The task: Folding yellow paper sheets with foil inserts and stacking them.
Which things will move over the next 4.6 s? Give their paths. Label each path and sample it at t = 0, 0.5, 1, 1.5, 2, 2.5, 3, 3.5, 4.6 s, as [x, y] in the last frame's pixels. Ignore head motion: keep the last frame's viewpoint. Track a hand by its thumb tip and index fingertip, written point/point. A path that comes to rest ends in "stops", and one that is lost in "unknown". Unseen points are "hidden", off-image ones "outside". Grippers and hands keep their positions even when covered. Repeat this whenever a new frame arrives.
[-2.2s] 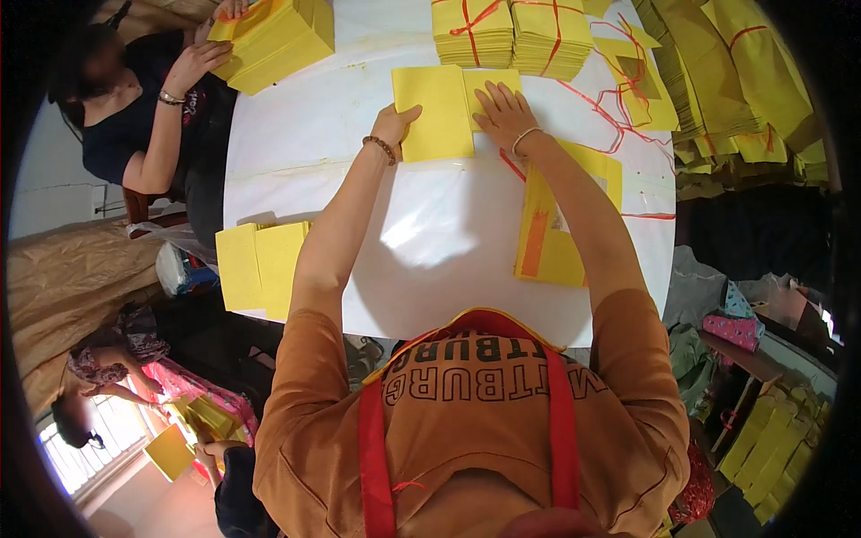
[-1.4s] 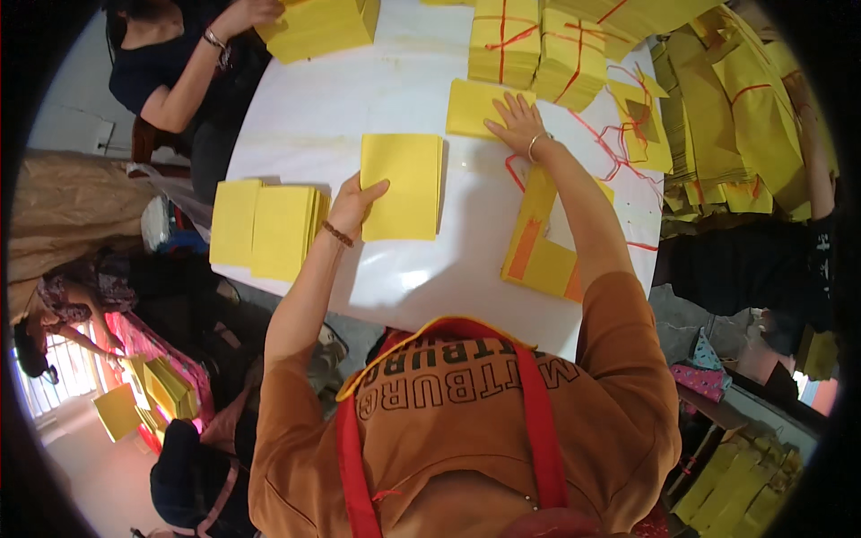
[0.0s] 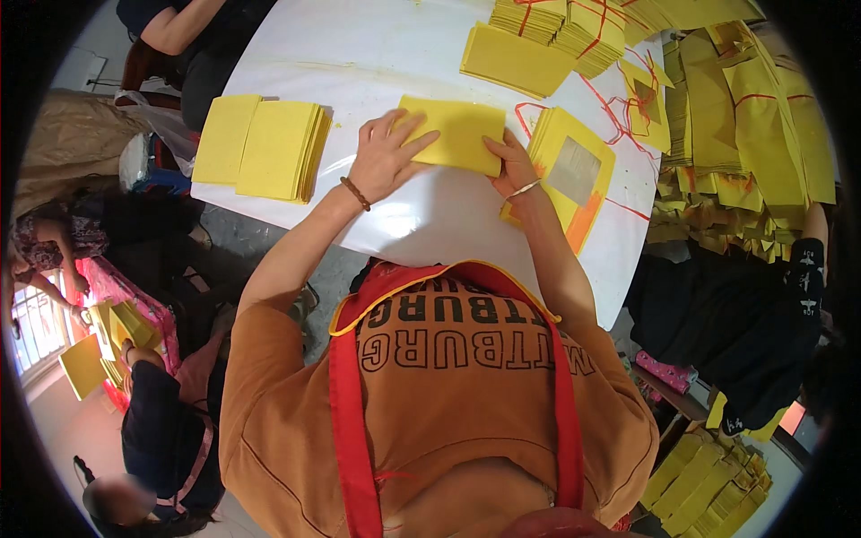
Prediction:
folded yellow paper packet: [453, 134] [441, 90] [425, 66] [506, 58] [505, 58] hidden hidden hidden hidden
stack of folded yellow papers: [515, 61] [515, 61] [515, 61] [507, 83] [504, 73] [500, 60] [509, 58] [489, 54] [506, 57]
left hand: [417, 157]/[428, 121] [419, 94]/[405, 79] [402, 68]/[402, 58] [486, 52]/[467, 46] [486, 51]/[457, 44] [486, 57]/[456, 45] [491, 62]/[458, 17] [470, 81]/[435, 27] [486, 43]/[444, 28]
right hand: [487, 134]/[482, 121] [487, 85]/[483, 78] [508, 84]/[504, 71] [554, 61]/[556, 58] [529, 89]/[532, 78] [531, 86]/[539, 67] [532, 83]/[541, 58] [505, 86]/[521, 55] [520, 66]/[518, 70]

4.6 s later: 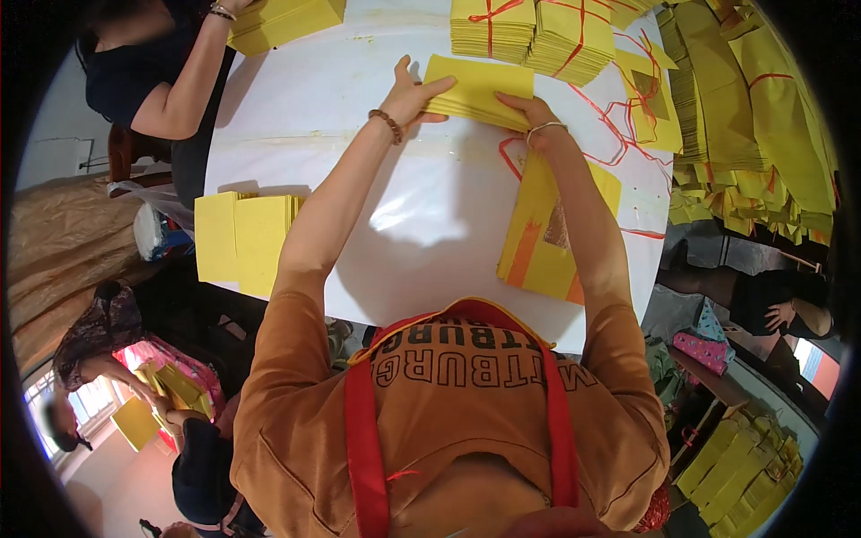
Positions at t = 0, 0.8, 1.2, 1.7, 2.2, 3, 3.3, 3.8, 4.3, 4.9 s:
stack of folded yellow papers: [478, 91] [492, 82] [493, 88] [489, 86] [483, 88] [488, 94] [484, 90] [489, 91] [484, 103] [484, 103]
pile of yellow foil sheets: [557, 229] [557, 229] [557, 229] [557, 229] [557, 229] [557, 229] [557, 229] [557, 229] [557, 229] [548, 206]
left hand: [452, 78]/[406, 64] [465, 87]/[425, 62] [469, 89]/[431, 64] [464, 87]/[427, 59] [462, 92]/[428, 67] [499, 128]/[500, 77] [499, 125]/[502, 77] [495, 126]/[513, 78] [509, 131]/[518, 99] [521, 209]/[505, 183]
right hand: [498, 94]/[498, 94] [509, 89]/[520, 82] [501, 96]/[532, 79] [498, 90]/[526, 58] [483, 105]/[495, 76] [521, 92]/[520, 74] [506, 111]/[513, 79] [617, 157]/[617, 137] [615, 240]/[618, 227] [586, 227]/[597, 214]

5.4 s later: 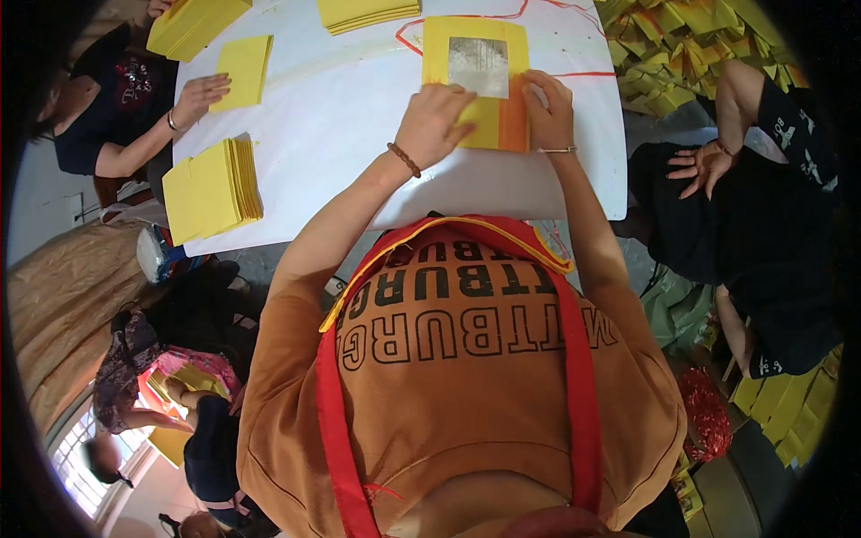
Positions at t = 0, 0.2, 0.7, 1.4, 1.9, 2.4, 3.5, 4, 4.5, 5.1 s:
left hand: [469, 126]/[472, 94] [472, 150]/[478, 120] [471, 126]/[468, 125] [466, 126]/[472, 118] [484, 150]/[490, 134] [477, 124]/[478, 123] [481, 155]/[497, 130] [469, 121]/[485, 106] [481, 152]/[498, 127] [477, 135]/[493, 106]
right hand: [524, 88]/[529, 74] [520, 98]/[515, 90] [524, 99]/[516, 89] [519, 124]/[514, 98] [535, 110]/[521, 98] [539, 115]/[525, 93] [529, 107]/[518, 92] [533, 103]/[519, 86] [532, 103]/[519, 88] [515, 122]/[517, 89]

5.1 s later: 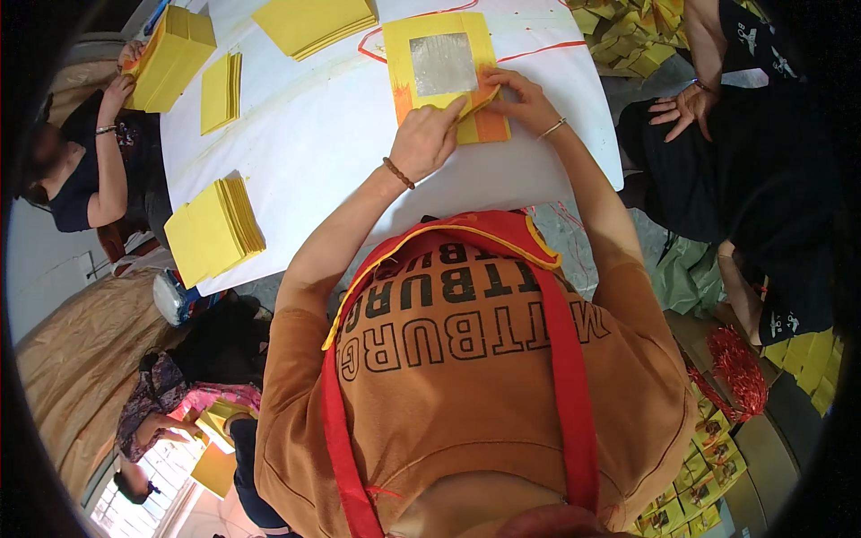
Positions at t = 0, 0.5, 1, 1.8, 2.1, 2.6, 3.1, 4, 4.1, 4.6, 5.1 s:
yellow foil sheet packet: [444, 73] [441, 69] [430, 68] [331, 184] [338, 175] [337, 179] [342, 174] stops
left hand: [452, 129]/[461, 96] [434, 138]/[449, 107] [385, 108]/[395, 82] [314, 229]/[316, 225] [308, 200]/[310, 203] [306, 204]/[314, 208] [310, 196]/[307, 200] [355, 188]/[342, 164] [362, 188]/[346, 160] [363, 189]/[346, 158] [310, 182]/[298, 162]
right hand: [489, 109]/[485, 75] [489, 106]/[471, 88] [488, 86]/[465, 76] [373, 198]/[378, 189] [368, 173]/[375, 146] [370, 176]/[371, 158] [371, 171]/[373, 152] [372, 169]/[373, 151] [371, 169]/[372, 152] [354, 213]/[338, 183] [358, 223]/[338, 195]

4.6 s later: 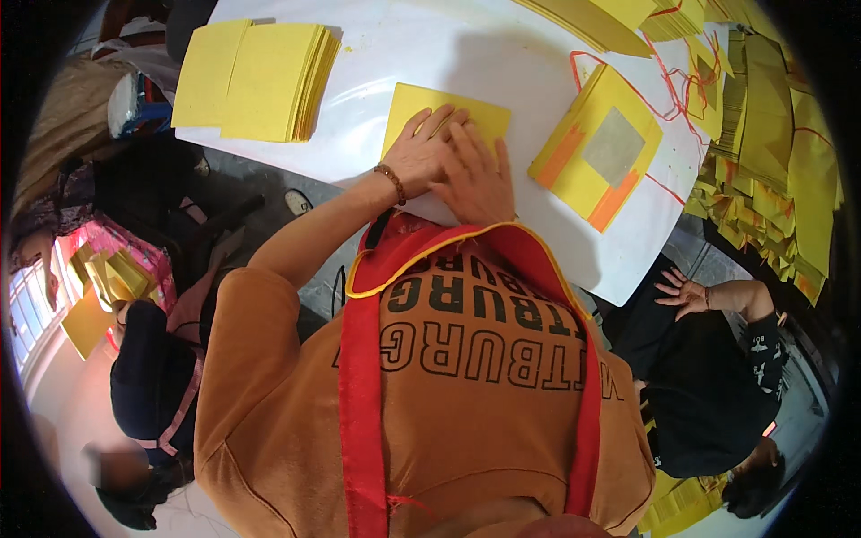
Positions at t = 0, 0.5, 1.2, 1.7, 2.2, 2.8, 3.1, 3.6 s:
stack of folded yellow papers: [592, 22] [592, 22] [592, 22] [592, 22] [592, 22] [583, 10] [576, 6] [574, 4]
yellow foil sheet packet: [447, 129] [454, 130] [450, 134] [442, 133] outside [569, 1] outside outside
left hand: [457, 161]/[469, 122] [427, 119]/[426, 86] [444, 181]/[454, 130] [429, 163]/[453, 133] outside [565, 29]/[579, 3] outside outside
right hand: [438, 179]/[449, 142] [425, 184]/[428, 145] [482, 144]/[471, 128] [554, 31]/[555, 9] [554, 29]/[555, 13] [612, 22]/[609, 16] [578, 18]/[599, 5] [576, 17]/[601, 9]

